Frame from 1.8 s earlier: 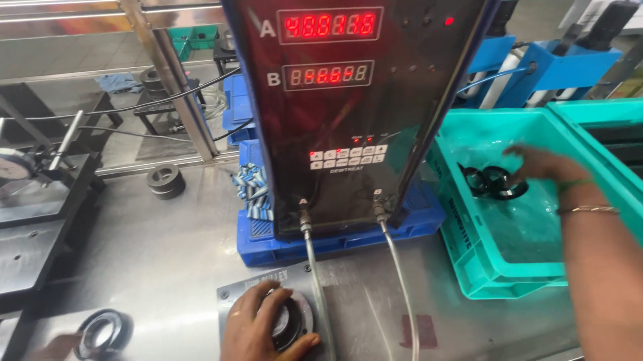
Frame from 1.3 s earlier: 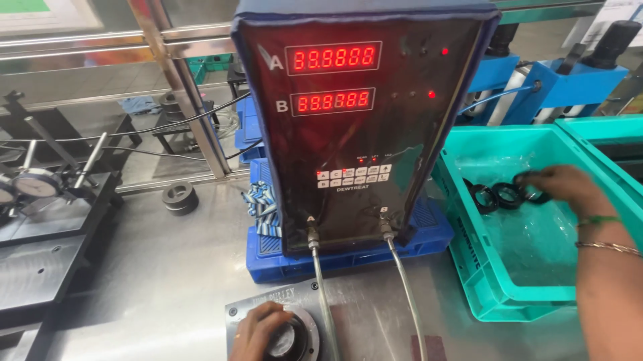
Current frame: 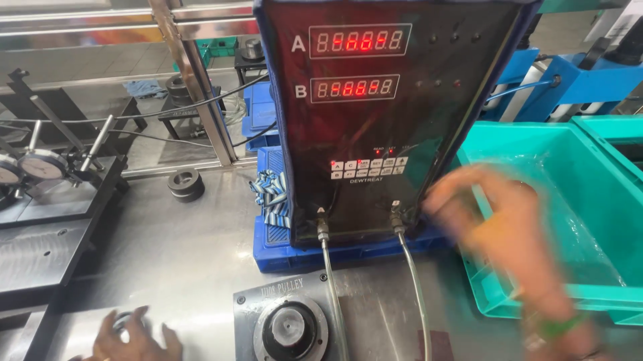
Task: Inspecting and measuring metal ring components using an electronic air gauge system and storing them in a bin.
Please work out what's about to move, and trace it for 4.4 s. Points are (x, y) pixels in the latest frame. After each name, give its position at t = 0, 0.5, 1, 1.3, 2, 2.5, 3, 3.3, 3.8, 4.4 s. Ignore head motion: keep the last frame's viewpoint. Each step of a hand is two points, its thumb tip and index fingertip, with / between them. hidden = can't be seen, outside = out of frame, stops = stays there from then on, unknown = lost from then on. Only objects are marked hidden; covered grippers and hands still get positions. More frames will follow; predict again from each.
black metal ring: (125, 325) (82, 285) (82, 285) hidden hidden hidden hidden hidden hidden hidden
black metal ring: (288, 329) (288, 329) (286, 332) (285, 328) (174, 335) (109, 339) (109, 339) (109, 339) hidden hidden
black metal ring: (494, 196) (493, 195) (540, 154) (381, 277) (286, 320) (278, 321) (281, 323) (280, 321) (178, 319) (111, 338)
black metal ring: (519, 194) (519, 194) (519, 194) (519, 194) (519, 194) (513, 199) (515, 192) (549, 147) (262, 330) (284, 332)
left hand: (173, 327)/(150, 311) (269, 333)/(257, 302) (316, 350)/(288, 300) (318, 340)/(280, 319) unknown
right hand: (437, 205)/(441, 197) (481, 209)/(487, 205) (552, 137)/(544, 155) (370, 292)/(373, 271) (373, 259)/(373, 238) (514, 207)/(527, 199) (505, 187)/(513, 192) (563, 130)/(550, 145) (247, 352)/(246, 323) (485, 145)/(491, 141)

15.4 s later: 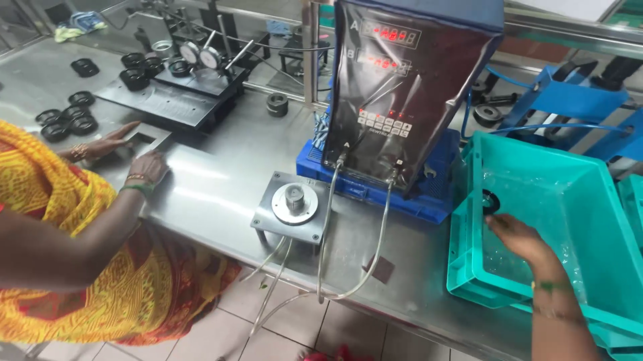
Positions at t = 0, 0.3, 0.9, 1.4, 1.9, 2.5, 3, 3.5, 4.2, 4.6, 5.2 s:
black metal ring: (488, 202) (488, 202) (496, 237) (510, 242) (296, 181) (296, 186) (292, 184) (284, 173) (222, 175) (168, 145) (168, 145)
black metal ring: hidden hidden hidden hidden hidden hidden (512, 207) (395, 203) (282, 182) (291, 197) (297, 196)
teal plastic bin: (543, 229) (538, 227) (504, 228) stops
right hand: (483, 220)/(488, 219) (461, 235)/(480, 230) (486, 230)/(490, 225) (519, 231)/(517, 233) (291, 194)/(305, 182) (516, 187)/(510, 188) (518, 192)/(515, 200) (398, 196)/(394, 195) (274, 186)/(292, 165) (410, 192)/(431, 190) (445, 266)/(480, 269)

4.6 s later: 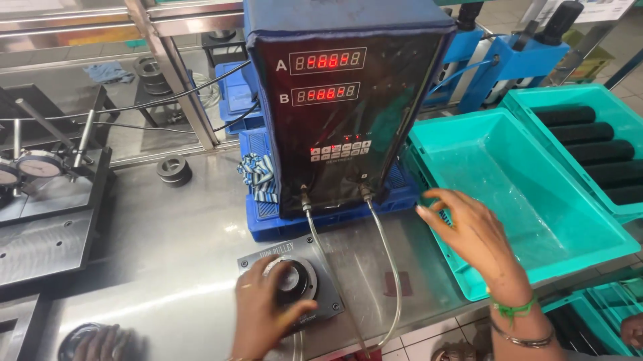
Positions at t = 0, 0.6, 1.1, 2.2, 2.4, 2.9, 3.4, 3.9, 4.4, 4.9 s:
left hand: (305, 295)/(280, 263) (315, 309)/(294, 250) (294, 308)/(273, 249) (238, 270)/(226, 260) (251, 278)/(243, 260) (311, 273)/(297, 258) (313, 269)/(292, 247) (335, 217)/(304, 181) (339, 279)/(304, 249) (333, 284)/(287, 256)
right hand: (419, 209)/(431, 195) (455, 244)/(478, 228) (457, 243)/(480, 228) (577, 272)/(569, 269) (574, 272)/(566, 270) (422, 251)/(419, 185) (490, 274)/(489, 248) (502, 278)/(507, 251) stops

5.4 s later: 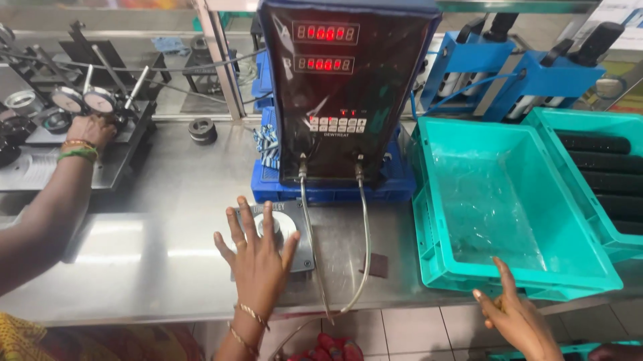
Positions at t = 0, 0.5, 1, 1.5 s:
teal plastic bin: (500, 204) (500, 204) (500, 204) (528, 234)
left hand: (297, 236)/(265, 206) (300, 252)/(274, 220) stops
right hand: (476, 296)/(503, 260) (494, 311)/(492, 304) (506, 295)/(497, 293) (572, 312)/(566, 314)

